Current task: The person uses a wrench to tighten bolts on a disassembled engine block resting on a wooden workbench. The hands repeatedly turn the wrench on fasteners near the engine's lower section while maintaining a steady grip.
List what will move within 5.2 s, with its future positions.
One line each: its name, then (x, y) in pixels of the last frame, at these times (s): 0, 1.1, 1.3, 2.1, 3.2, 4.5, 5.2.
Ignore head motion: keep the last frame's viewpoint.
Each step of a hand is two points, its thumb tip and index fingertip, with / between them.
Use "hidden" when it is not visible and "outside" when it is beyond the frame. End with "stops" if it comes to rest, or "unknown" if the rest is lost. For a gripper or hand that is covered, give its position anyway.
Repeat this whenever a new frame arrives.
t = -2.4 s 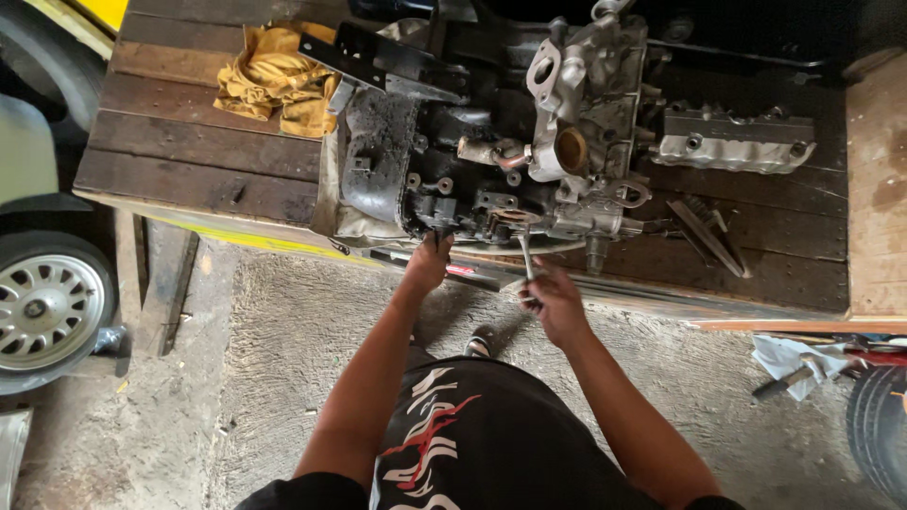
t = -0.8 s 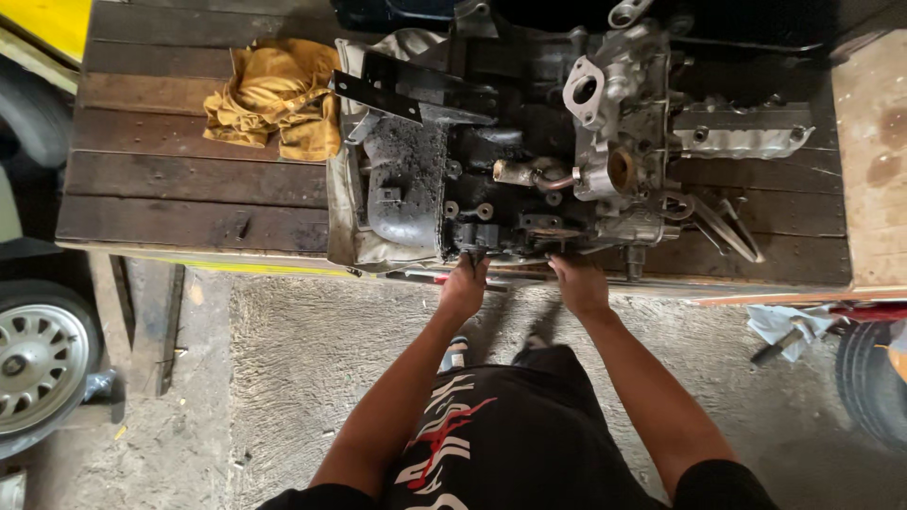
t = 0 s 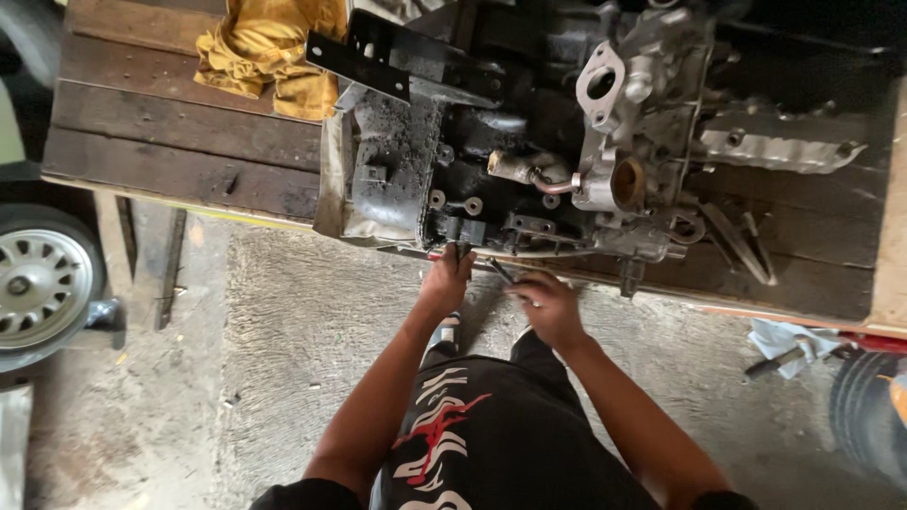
silver combination wrench: (506, 275) (521, 281) (523, 274) (544, 265) (522, 290) (532, 268) (532, 267)
right hand: (515, 293)/(511, 290) (524, 291)/(519, 286) (527, 283)/(526, 278) (549, 269)/(553, 266) (534, 315)/(527, 304) (540, 277)/(539, 271) (534, 280)/(533, 274)

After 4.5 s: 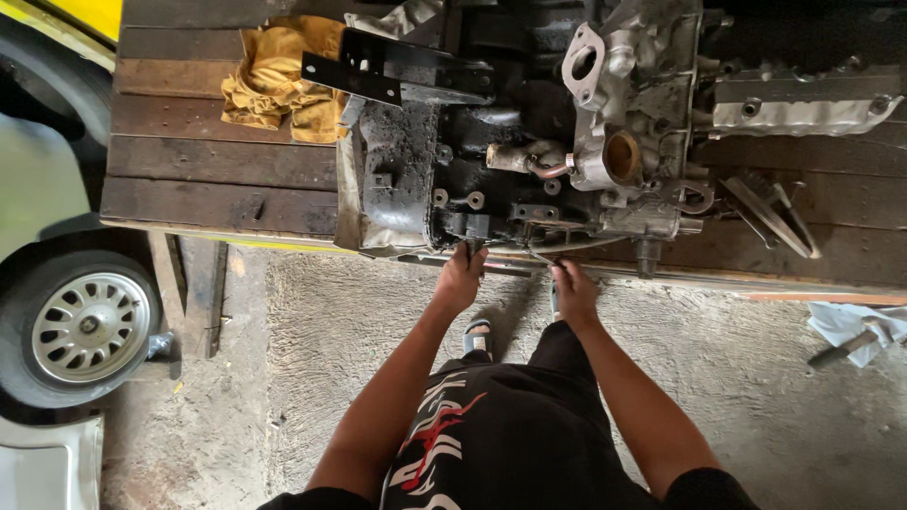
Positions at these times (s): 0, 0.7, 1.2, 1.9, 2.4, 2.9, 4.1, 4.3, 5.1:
right hand: (555, 269)/(555, 264) (540, 269)/(538, 263) (551, 273)/(543, 263) (536, 262)/(529, 261) (535, 259)/(532, 251) (529, 261)/(526, 257) (548, 265)/(551, 262) (549, 264)/(552, 257) (535, 267)/(534, 270)

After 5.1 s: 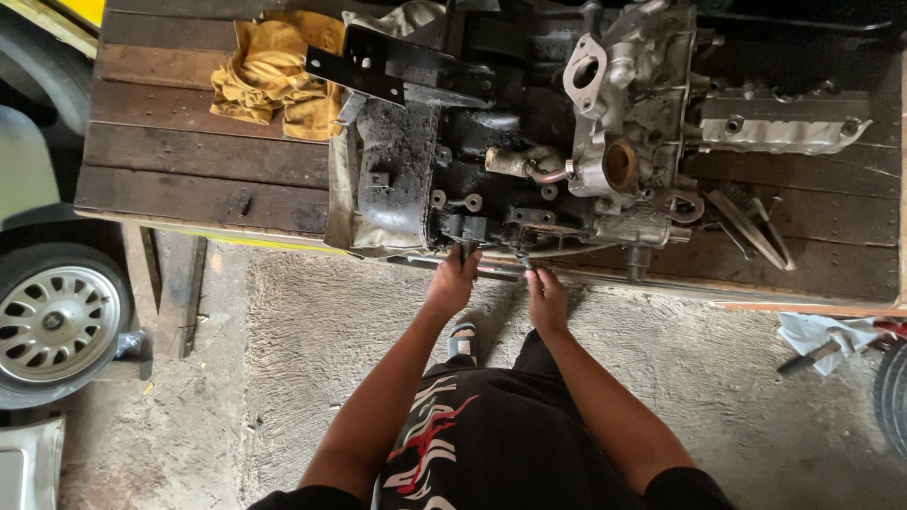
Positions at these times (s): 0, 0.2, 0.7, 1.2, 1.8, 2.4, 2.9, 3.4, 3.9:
right hand: (530, 272)/(528, 275) (533, 269)/(534, 265) (537, 267)/(540, 259) (525, 271)/(517, 270) (533, 272)/(530, 270) (540, 265)/(542, 261) (542, 265)/(546, 258) (549, 258)/(554, 251) (537, 278)/(537, 273)

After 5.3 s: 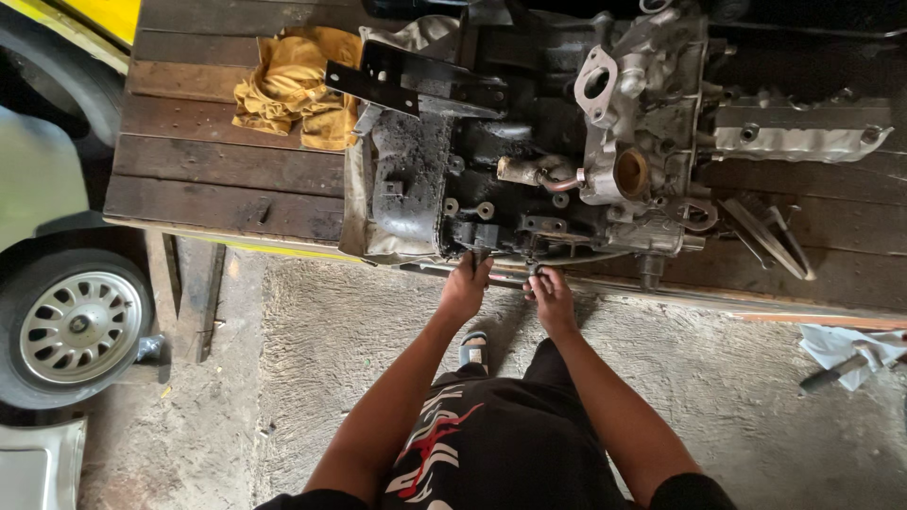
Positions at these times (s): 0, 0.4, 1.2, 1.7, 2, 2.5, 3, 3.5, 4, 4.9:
silver combination wrench: (533, 271) (552, 264) (550, 268) (554, 278) (557, 284) (537, 278) (533, 279) (532, 274) (547, 269) (567, 288)
right hand: (533, 279)/(532, 273) (559, 270)/(568, 263) (555, 276)/(565, 276) (560, 265)/(567, 268) (563, 298)/(561, 291) (536, 289)/(537, 286) (534, 287)/(533, 286) (531, 283)/(530, 281) (554, 275)/(559, 268) (575, 296)/(568, 298)

